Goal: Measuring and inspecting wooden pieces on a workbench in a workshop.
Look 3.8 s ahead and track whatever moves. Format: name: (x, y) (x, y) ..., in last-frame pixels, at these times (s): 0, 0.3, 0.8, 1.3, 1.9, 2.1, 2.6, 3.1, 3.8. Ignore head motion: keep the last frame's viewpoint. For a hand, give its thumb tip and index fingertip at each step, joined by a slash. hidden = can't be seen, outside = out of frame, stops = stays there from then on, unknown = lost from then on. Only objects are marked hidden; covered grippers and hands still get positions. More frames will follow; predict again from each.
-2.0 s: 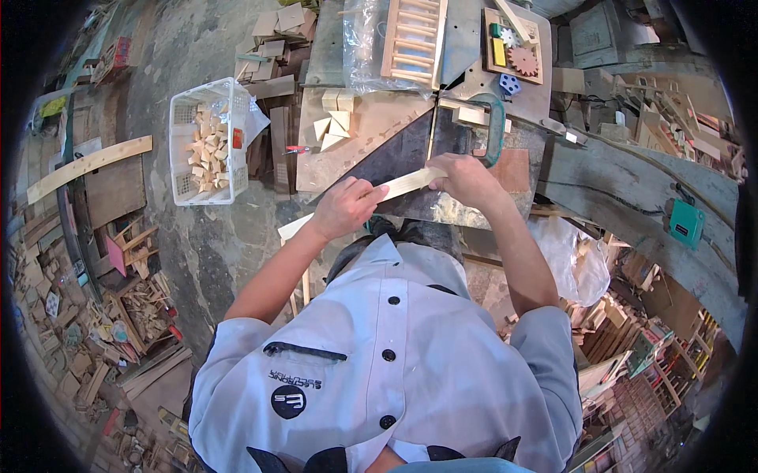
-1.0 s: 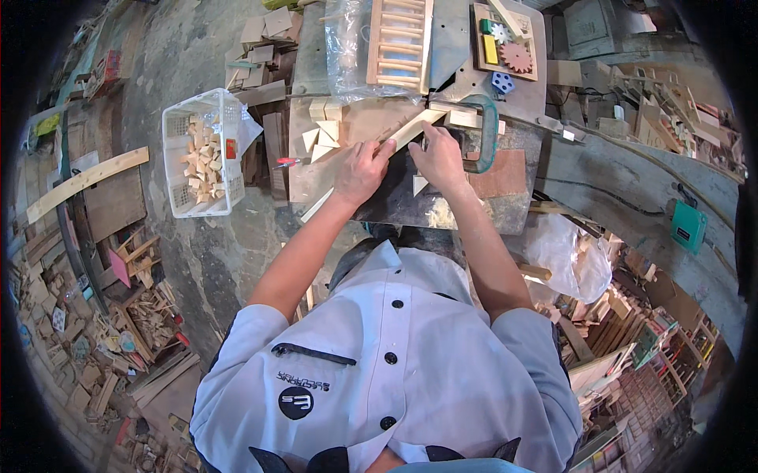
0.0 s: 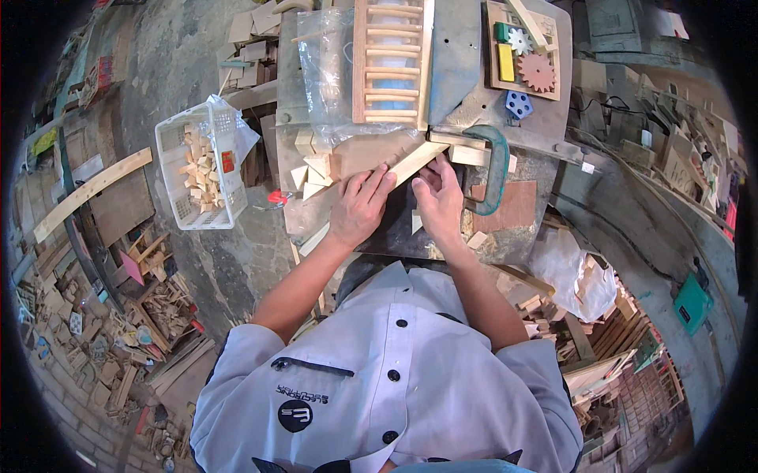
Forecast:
long pale wooden strip: (375, 187) (376, 189) (376, 188) (375, 186) (371, 182) (371, 182) (369, 177) (368, 171) (370, 161)
saw sled with green clamp: (406, 199) (406, 199) (406, 199) (406, 199) (405, 193) (407, 193) (406, 189) (407, 182) (409, 172)
left hand: (381, 196)/(392, 173) (381, 198)/(391, 176) (380, 198)/(390, 176) (381, 190)/(390, 171) (385, 181)/(391, 164) (386, 179)/(393, 163) (386, 177)/(394, 159) (387, 170)/(395, 155) (386, 161)/(395, 144)
right hand: (417, 181)/(434, 152) (412, 186)/(435, 155) (418, 177)/(431, 157) (419, 172)/(429, 153) (448, 169)/(448, 150) (463, 155)/(450, 137) (464, 149)/(450, 134) (466, 144)/(450, 129) (464, 136)/(452, 123)

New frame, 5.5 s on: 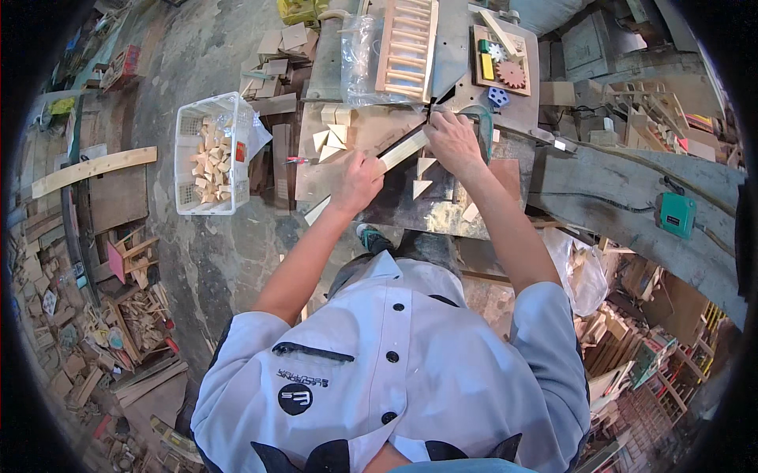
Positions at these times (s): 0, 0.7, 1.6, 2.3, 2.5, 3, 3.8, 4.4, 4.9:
long pale wooden strip: (371, 169) (380, 158) (384, 154) (382, 151) (381, 151) (381, 148) (374, 167) (383, 175) (358, 169)
left hand: (382, 180)/(377, 165) (390, 166)/(388, 149) (392, 161)/(399, 143) (393, 156)/(399, 137) (394, 155)/(401, 136) (393, 154)/(401, 133) (382, 188)/(385, 171) (351, 205)/(353, 198) (327, 312)/(327, 313)
right hand: (431, 142)/(429, 129) (456, 143)/(454, 129) (457, 141)/(443, 128) (460, 132)/(444, 123) (461, 132)/(445, 123) (458, 131)/(446, 124) (451, 139)/(446, 127) (375, 212)/(375, 194) (329, 223)/(322, 212)

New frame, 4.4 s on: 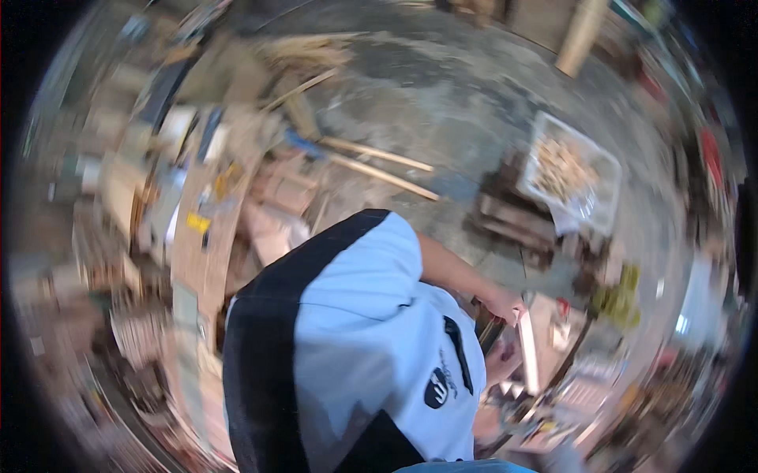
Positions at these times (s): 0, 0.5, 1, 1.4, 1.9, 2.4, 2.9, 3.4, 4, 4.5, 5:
long pale wooden strip: (528, 351) (535, 332) stops
yellow try square: (199, 225) (199, 225) (199, 225) (212, 251) (296, 210) (459, 295) (489, 332) (527, 341) (568, 323) (555, 304) (563, 308)
small triangular wood block: hidden hidden hidden hidden hidden (378, 285) (479, 383) (508, 376) (542, 344) (535, 342) (544, 353)
left hand: (510, 320)/(510, 316) (362, 228)/(359, 226) (241, 282)/(237, 283) (220, 270)/(209, 268) (275, 242)/(279, 224) (375, 288)/(393, 279) (479, 389)/(486, 378) (530, 364)/(532, 364) (526, 344)/(548, 334) (539, 337)/(553, 331) (542, 355)/(552, 346)
right hand: (499, 337)/(511, 337) (492, 289)/(498, 279) (441, 298)/(446, 285) (397, 294)/(405, 283) (268, 247)/(286, 218) (431, 334)/(439, 322) (478, 395)/(489, 380) (522, 410)/(535, 393) (542, 371)/(545, 354) (543, 367)/(553, 352) (552, 374)/(557, 363)

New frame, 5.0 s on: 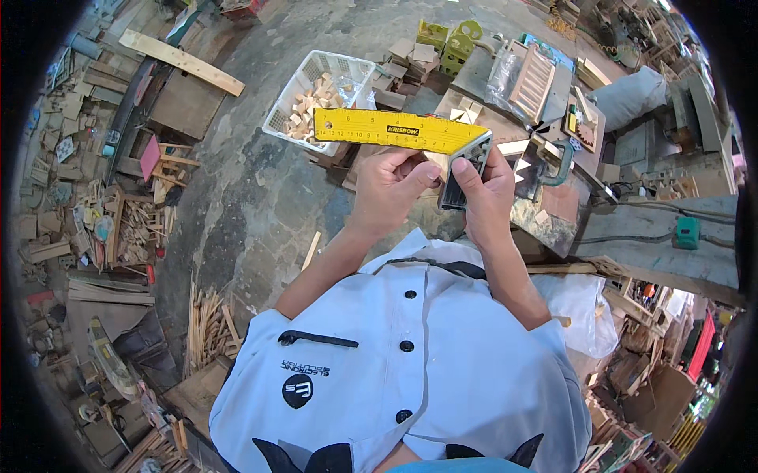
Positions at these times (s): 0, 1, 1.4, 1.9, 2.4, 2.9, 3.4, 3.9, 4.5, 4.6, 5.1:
yellow try square: (412, 131) (419, 128) (500, 130) (578, 187) (546, 169) (513, 156) (511, 164) (538, 169) (537, 177) (536, 176) (549, 207)
small triangular wood block: (518, 179) (518, 179) (512, 180) (506, 182) (534, 194) (518, 184) (516, 191) (530, 191) (531, 200) stops
small triangular wood block: (438, 162) (440, 160) (436, 180) (454, 183) (473, 187) (494, 191) (491, 196) (497, 216) stops
left hand: (435, 167)/(435, 151) (440, 163)/(440, 149) (431, 154)/(444, 160) (500, 192)/(494, 177) (523, 203)/(518, 193) (520, 204)/(509, 187) (518, 209)/(508, 191) (519, 196)/(519, 175) (519, 206)/(517, 182) stops
right hand: (455, 157)/(456, 146) (457, 157)/(457, 143) (519, 169)/(518, 162) (579, 227)/(581, 221) (546, 201)/(552, 198) (523, 191)/(532, 184) (523, 196)/(531, 189) (543, 203)/(551, 197) (544, 211)/(552, 202) (544, 210)/(551, 202) unknown

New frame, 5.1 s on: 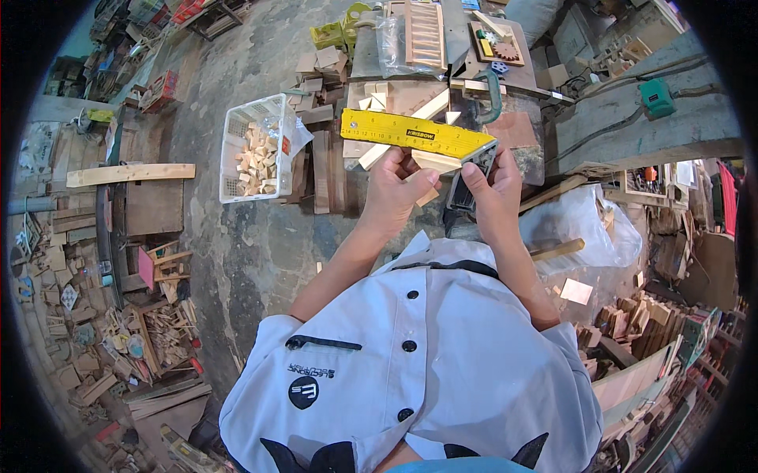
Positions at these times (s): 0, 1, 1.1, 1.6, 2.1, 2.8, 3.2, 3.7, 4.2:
yellow try square: (485, 148) (528, 161) (524, 159) (524, 147) stops
small triangular wood block: (435, 162) (422, 158) (421, 158) (427, 152) (419, 152) (412, 114) hidden hidden hidden
small triangular wood block: (451, 117) (451, 117) (451, 117) (452, 121) (442, 128) (413, 104) (412, 101) (411, 98) (410, 95)
small triangular wood block: (428, 196) (419, 172) (418, 174) (425, 165) (418, 164) (415, 124) hidden hidden hidden
left hand: (436, 172)/(429, 149) (418, 153)/(422, 153) (417, 154)/(421, 154) (422, 149)/(421, 149) (413, 148)/(419, 149) (410, 112)/(407, 116) (406, 101)/(398, 101) (384, 110)/(383, 114) (392, 112)/(384, 104)

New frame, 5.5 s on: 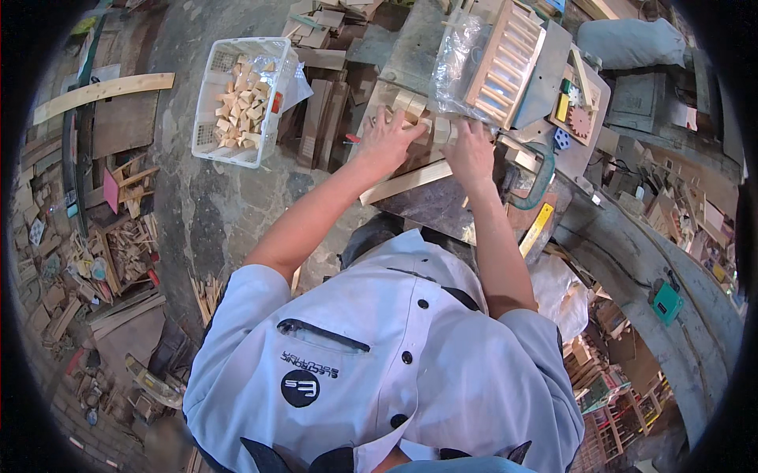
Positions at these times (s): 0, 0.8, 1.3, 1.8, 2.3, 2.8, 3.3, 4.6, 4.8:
long pale wooden strip: (419, 177) (435, 182) (432, 176) (431, 169) (443, 166) (447, 161) (452, 158) stops
saw sled with green clamp: (444, 189) (444, 189) (444, 189) (444, 189) (444, 189) (444, 189) (444, 189) (462, 173) (463, 172)
left hand: (401, 149)/(423, 126) (418, 193)/(413, 185) (404, 202)/(402, 179) (400, 190)/(398, 176) (416, 186)/(419, 171) (437, 173)/(454, 160) (435, 169)/(453, 157) (442, 161)/(457, 149) (443, 159)/(458, 149)
right hand: (446, 147)/(457, 121) (467, 175)/(475, 168) (464, 157)/(471, 153) (465, 156)/(470, 158) (472, 157)/(476, 163) (467, 159)/(472, 166) (471, 160)/(477, 164) (513, 157)/(508, 146) (515, 156)/(508, 146)

